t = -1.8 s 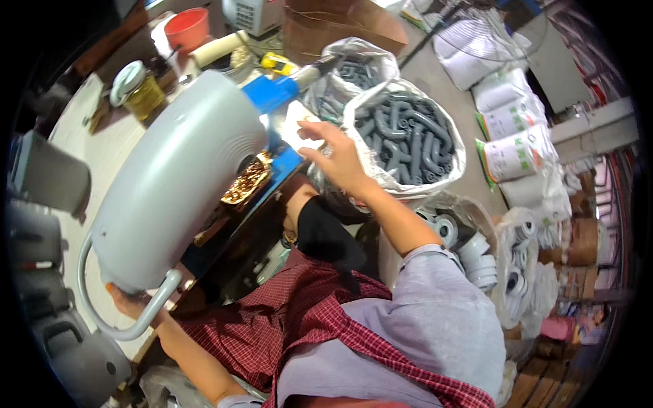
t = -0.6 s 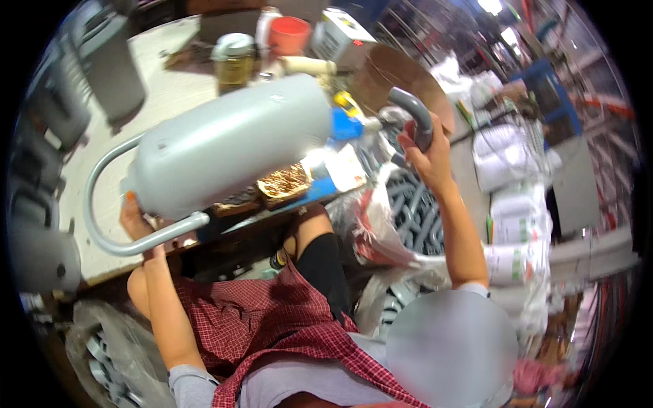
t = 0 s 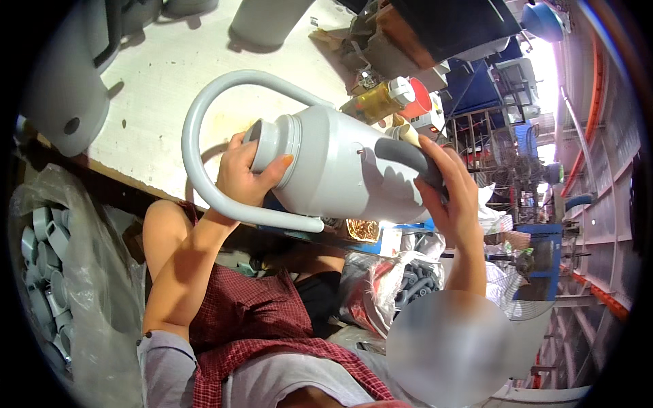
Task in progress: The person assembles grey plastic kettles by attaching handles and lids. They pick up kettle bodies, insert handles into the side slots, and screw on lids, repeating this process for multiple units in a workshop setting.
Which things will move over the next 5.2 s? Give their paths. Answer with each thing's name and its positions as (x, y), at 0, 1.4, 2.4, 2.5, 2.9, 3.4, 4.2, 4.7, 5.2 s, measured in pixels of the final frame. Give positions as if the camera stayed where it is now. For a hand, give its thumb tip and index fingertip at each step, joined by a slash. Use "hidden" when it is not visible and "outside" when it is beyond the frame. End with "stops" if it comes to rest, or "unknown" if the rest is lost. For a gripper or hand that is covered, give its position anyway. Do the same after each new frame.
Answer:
grey plastic kettle body with loop handle: (345, 168) (337, 167) (340, 175) (340, 174) (330, 158) (208, 162) hidden hidden hidden
dark grey curved handle: (410, 158) (392, 149) (387, 150) (386, 149) (360, 102) (292, 122) hidden hidden hidden
left hand: (290, 160)/(278, 154) (296, 161)/(282, 157) (281, 146)/(268, 168) (283, 144)/(275, 158) (216, 105)/(235, 120) (47, 180)/(80, 153) unknown
right hand: (416, 184)/(426, 143) (384, 160)/(386, 129) (376, 163)/(380, 132) (375, 162)/(380, 133) (346, 130)/(363, 93) (369, 174)/(409, 125) (366, 220)/(372, 213) (349, 150)/(347, 144) (344, 145)/(340, 142)

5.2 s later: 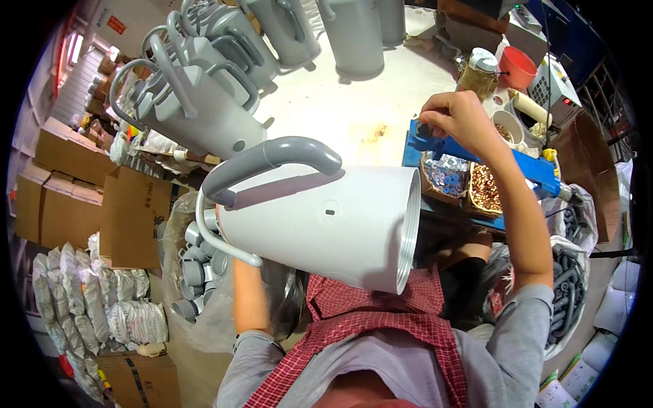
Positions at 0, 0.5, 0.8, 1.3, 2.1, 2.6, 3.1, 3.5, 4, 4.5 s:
grey plastic kettle body with loop handle: hidden hidden hidden hidden (304, 188) (324, 174) (394, 150) (390, 150) (375, 152) (377, 149)
dark grey curved handle: hidden hidden (332, 229) (283, 166) (253, 126) (274, 109) (365, 96) (359, 97) (339, 91) (354, 88)
right hand: (425, 116)/(426, 116) (381, 240)/(364, 190) (373, 238)/(366, 235) (444, 178)/(445, 174) (438, 119)/(436, 114) (443, 136)/(437, 118) (479, 174)/(481, 156) (469, 170)/(471, 151) (417, 76)/(408, 53) (426, 98)/(417, 78)

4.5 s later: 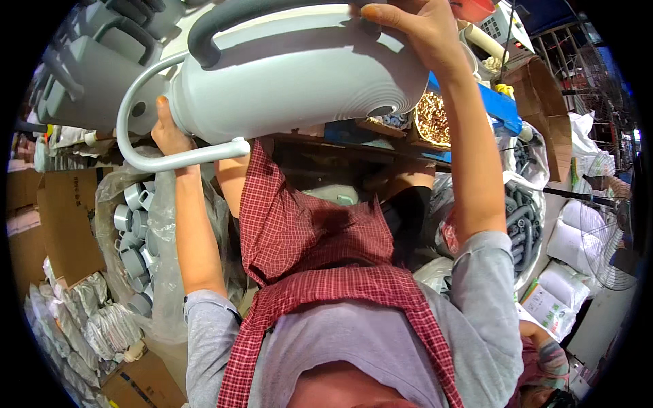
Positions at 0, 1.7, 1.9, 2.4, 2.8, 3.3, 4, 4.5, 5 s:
grey plastic kettle body with loop handle: (298, 80) (268, 157) (296, 161) (275, 175) (269, 169) (265, 190) (239, 166) (224, 167) (212, 181)
dark grey curved handle: (260, 5) (178, 77) (210, 73) (212, 132) (190, 102) (168, 99) (157, 96) (149, 95) (148, 137)
round grey plastic lid: hidden (476, 270) (474, 215) (436, 176) (433, 192) (394, 231) (365, 179) (356, 115) (315, 156)
left hand: (158, 101)/(180, 96) (136, 163)/(153, 148) (143, 170)/(161, 154) (151, 218)/(163, 199) (148, 206)/(157, 187) (154, 213)/(155, 194) (132, 217)/(141, 203) (122, 218)/(134, 201) (113, 251)/(122, 229)
right hand: (364, 10)/outside (482, 286)/(501, 263) (502, 242)/(508, 205) (458, 272)/(439, 127) (429, 290)/(443, 120) (379, 299)/(369, 155) (505, 215)/(403, 21) (527, 212)/(450, 20) (371, 223)/(337, 114)

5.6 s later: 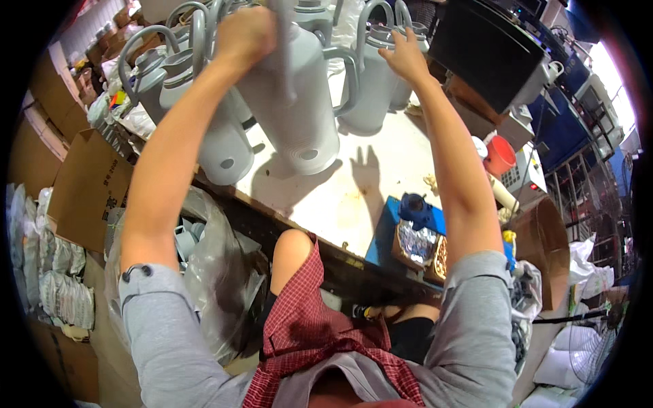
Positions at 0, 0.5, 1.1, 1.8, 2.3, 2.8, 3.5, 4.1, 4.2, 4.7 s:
grey plastic kettle body with loop handle: (291, 97) (275, 91) stops
dark grey curved handle: (351, 76) (309, 65) hidden hidden hidden hidden hidden hidden hidden hidden
round grey plastic lid: (318, 163) (278, 139) hidden hidden hidden hidden hidden hidden hidden hidden
grey plastic kettle body with loop handle: (370, 87) (362, 86) (301, 289) (276, 289) (277, 287) (282, 300) (288, 304) (289, 246) (289, 241) (364, 208)
left hand: (280, 17)/(255, 32) (283, 11)/(268, 8) (256, 148)/(312, 155) (231, 190)/(255, 190) (191, 220)/(210, 219) (183, 268)/(195, 275) (190, 276)/(192, 265) (174, 244)/(177, 233) (176, 242)/(179, 230) (253, 182)/(252, 175)
right hand: (380, 48)/(390, 29) (375, 45)/(377, 40) (348, 191)/(340, 186) (448, 246)/(449, 243) (406, 185)/(414, 187) (414, 184)/(416, 187) (417, 250)/(416, 244) (436, 200)/(436, 192) (432, 197)/(431, 188) (453, 240)/(455, 227)

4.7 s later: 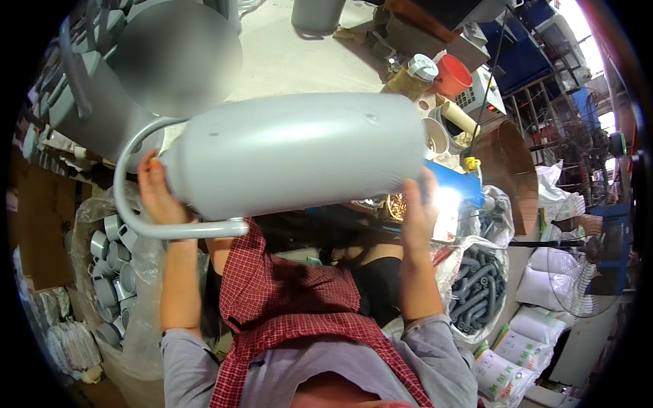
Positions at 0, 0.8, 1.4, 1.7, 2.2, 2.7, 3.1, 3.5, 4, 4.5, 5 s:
grey plastic kettle body with loop handle: (296, 153) (386, 156) (366, 144) (368, 141) (387, 162) (363, 155) (361, 158) (348, 155) (337, 148) (337, 154) (374, 150)
dark grey curved handle: hidden hidden hidden (486, 265) (502, 202) (388, 137) (391, 121) (391, 120) (388, 120) (388, 122) (369, 104)
left hand: (157, 162)/(158, 153) (283, 130)/(271, 116) (256, 115)/(260, 106) (259, 115)/(265, 107) (290, 135)/(275, 114) (310, 142)/(296, 120) (313, 140)/(299, 118) (315, 141)/(299, 118) (318, 146)/(296, 122) (313, 144)/(297, 121) (276, 119)/(289, 108)
right hand: (410, 181)/(410, 164) (468, 201)/(465, 192) (475, 264)/(486, 267) (478, 270)/(491, 267) (500, 211)/(510, 184) (400, 148)/(386, 119) (388, 135)/(380, 106) (386, 135)/(380, 106) (382, 135)/(380, 109) (379, 136)/(380, 111) (362, 123)/(365, 95)

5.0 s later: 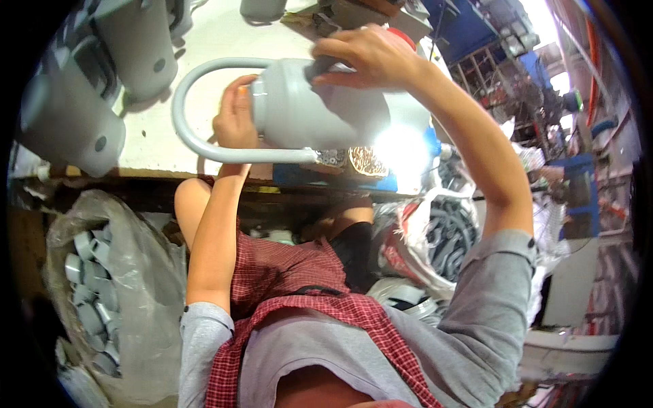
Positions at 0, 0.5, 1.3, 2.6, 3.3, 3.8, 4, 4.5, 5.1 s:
grey plastic kettle body with loop handle: (332, 107) (182, 171) (199, 190) (171, 166) (197, 161) (189, 163) (192, 166) (201, 169) (249, 128)
dark grey curved handle: (324, 65) (111, 130) (118, 145) (76, 133) (134, 105) (123, 103) (127, 108) (144, 110) (223, 72)
left hand: (240, 89)/(250, 81) (83, 203)/(85, 185) (101, 207)/(99, 195) (103, 220)/(99, 211) (89, 208)/(93, 193) (86, 215)/(89, 199) (87, 215)/(91, 200) (93, 213)/(96, 200) (114, 162)/(117, 151)
right hand: (320, 81)/(320, 58) (368, 162)/(366, 156) (362, 151)/(358, 149) (335, 151)/(335, 147) (332, 92)/(333, 84) (350, 136)/(348, 128) (349, 128)/(348, 121) (333, 90)/(329, 81) (349, 113)/(354, 96)

